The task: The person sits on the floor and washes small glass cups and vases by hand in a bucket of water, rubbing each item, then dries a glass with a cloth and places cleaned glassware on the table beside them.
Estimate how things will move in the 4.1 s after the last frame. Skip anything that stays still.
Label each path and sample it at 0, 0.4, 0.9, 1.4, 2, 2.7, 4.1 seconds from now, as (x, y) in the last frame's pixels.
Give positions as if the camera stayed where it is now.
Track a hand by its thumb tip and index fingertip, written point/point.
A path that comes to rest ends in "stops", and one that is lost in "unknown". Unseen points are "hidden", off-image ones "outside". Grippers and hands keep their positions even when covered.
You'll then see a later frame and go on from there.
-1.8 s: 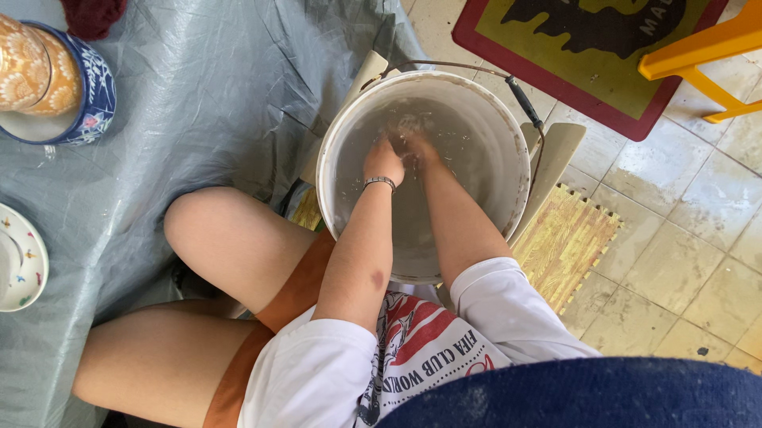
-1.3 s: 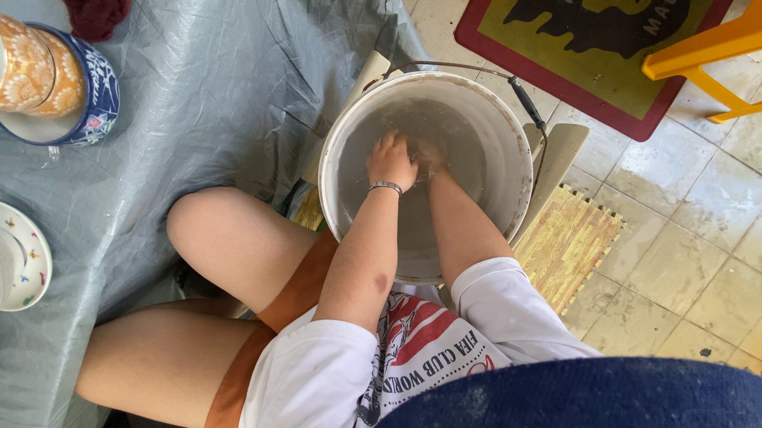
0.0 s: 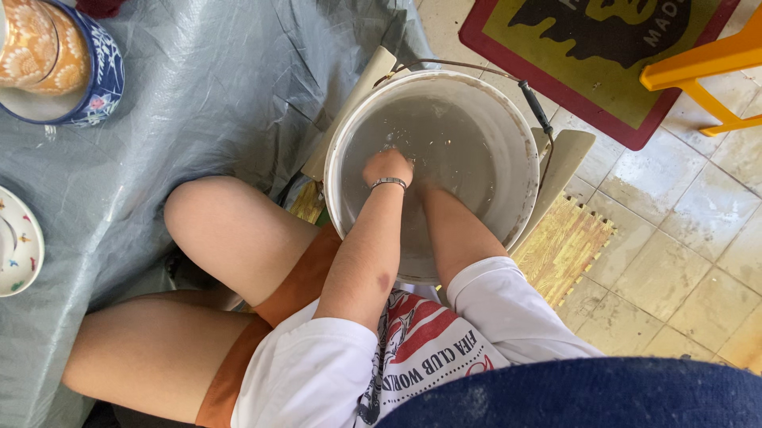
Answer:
left hand: (405, 165)/(395, 161) (398, 155)/(380, 138) (401, 160)/(390, 161) (371, 151)/(370, 155) (410, 165)/(399, 149) (398, 161)/(397, 167) (405, 214)/(400, 215)
right hand: (390, 175)/(396, 173) (389, 169)/(393, 170) (411, 113)/(395, 125) (386, 139)/(374, 149) (392, 126)/(398, 123) (408, 123)/(398, 117) (391, 161)/(394, 137)

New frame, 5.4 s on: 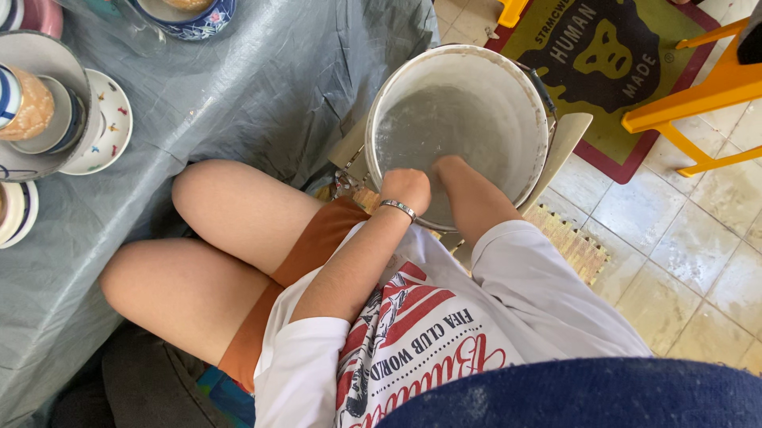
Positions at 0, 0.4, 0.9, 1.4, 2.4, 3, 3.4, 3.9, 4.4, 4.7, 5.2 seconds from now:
small clear footed glass vase: hidden hidden hidden hidden hidden hidden hidden hidden (439, 85) (445, 106) hidden
right hand: (427, 179)/(430, 173) (438, 156)/(440, 150) (439, 116)/(450, 112) (398, 144)/(407, 133) (431, 168)/(435, 156) (420, 180)/(421, 172) (427, 183)/(428, 178) (413, 134)/(409, 131) (429, 94)/(425, 84) (423, 96)/(417, 88) (427, 164)/(427, 160)

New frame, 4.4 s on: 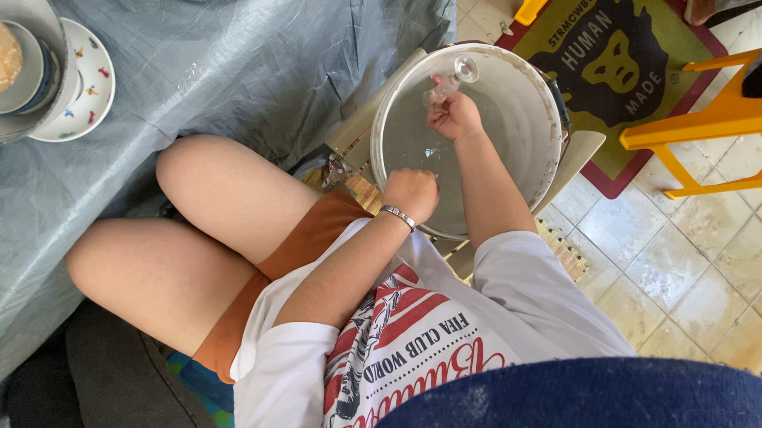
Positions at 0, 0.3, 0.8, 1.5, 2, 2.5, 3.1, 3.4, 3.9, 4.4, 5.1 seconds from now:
small clear footed glass vase: (452, 81) (456, 105) hidden hidden (434, 110) (450, 98) (451, 85) (452, 83) hidden hidden (435, 104)
right hand: (441, 89)/(437, 77) (435, 91)/(429, 82) (428, 161)/(427, 155) (432, 131)/(435, 124) (433, 122)/(433, 103) (460, 91)/(466, 74) (493, 75)/(474, 77) (475, 77)/(467, 86) (441, 145)/(439, 136) (436, 137)/(433, 127) (472, 78)/(460, 73)

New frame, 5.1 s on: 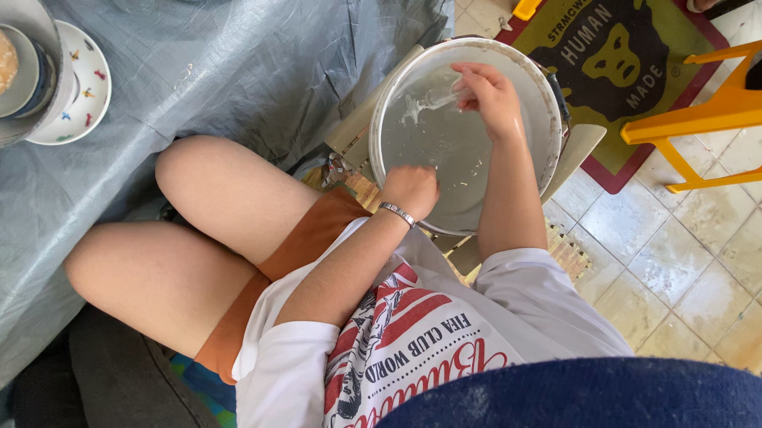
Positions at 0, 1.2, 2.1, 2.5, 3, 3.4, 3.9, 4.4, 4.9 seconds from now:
small clear footed glass vase: (433, 101) (435, 163) (435, 167) (435, 166) (438, 171) (435, 167) (436, 170) (582, 150) (547, 153)
left hand: (435, 185)/(425, 185) (443, 164)/(423, 162) (438, 169)/(421, 169) (438, 169)/(422, 169) (440, 172)/(424, 167) (439, 171)/(423, 162) (440, 175)/(434, 145) (436, 181)/(426, 175) (437, 182)/(428, 179)
right hand: (470, 74)/(458, 69) (441, 112)/(443, 124) (454, 89)/(460, 88) (449, 96)/(454, 96) (566, 145)/(562, 103) (458, 179)/(452, 139) (430, 185)/(432, 167) (566, 127)/(598, 119) (533, 142)/(549, 145)

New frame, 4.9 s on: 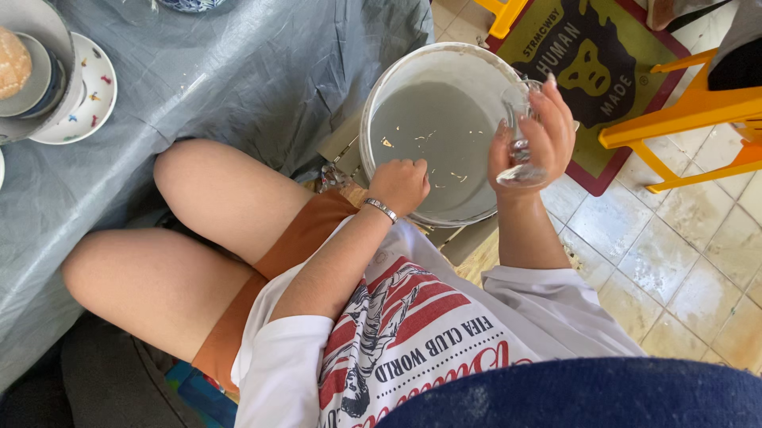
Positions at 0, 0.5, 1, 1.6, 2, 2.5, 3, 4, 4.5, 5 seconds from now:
small clear footed glass vase: (520, 133) (508, 148) (506, 152) (437, 175) (434, 165) (339, 127) (313, 127) (319, 121) hidden hidden
maroon cloth: hidden hidden hidden hidden hidden outside outside (547, 183) (356, 175) (337, 180)
left hand: (425, 179)/(417, 176) (424, 178)/(417, 176) (424, 179)/(416, 176) (439, 176)/(430, 163) (419, 158)/(415, 155) (309, 135)/(319, 138) (286, 138)/(298, 139) (281, 130)/(293, 132) (366, 167)/(357, 141) (334, 165)/(329, 158)
right hand: (507, 125)/(521, 125) (492, 140)/(509, 140) (494, 133)/(501, 119) (433, 195)/(436, 170) (440, 188)/(433, 154) (398, 32)/(404, 21) outside (483, 202)/(491, 178) (355, 160)/(338, 114) (390, 163)/(373, 100)

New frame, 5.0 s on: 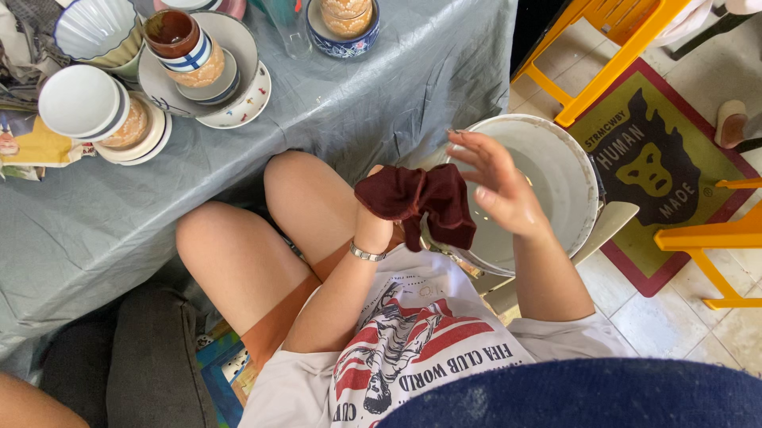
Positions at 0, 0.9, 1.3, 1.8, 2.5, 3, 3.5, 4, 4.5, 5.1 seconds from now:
small clear footed glass vase: hidden hidden hidden hidden hidden (403, 219) (411, 222) (418, 225) (426, 228) (388, 192)
maroon cloth: (419, 200) (445, 223) (412, 202) (420, 195) (422, 204) (411, 219) (402, 200) (400, 204) (424, 239) (401, 174)
left hand: (416, 189)/(412, 183) (459, 250)/(462, 207) (426, 211)/(423, 189) (415, 199)/(418, 192) (431, 211)/(411, 212) (390, 182)/(416, 192) (364, 181)/(388, 168) (372, 179)/(377, 179) (399, 190)/(422, 194) (399, 205)/(388, 192)
right hand: (473, 191)/(469, 140) (429, 225)/(440, 196) (452, 217)/(446, 168) (458, 188)/(469, 171) (426, 227)/(428, 216) (419, 181)/(416, 181) (415, 196)/(423, 184) (406, 204)/(413, 201) (436, 173)/(426, 182) (418, 145)/(411, 160)

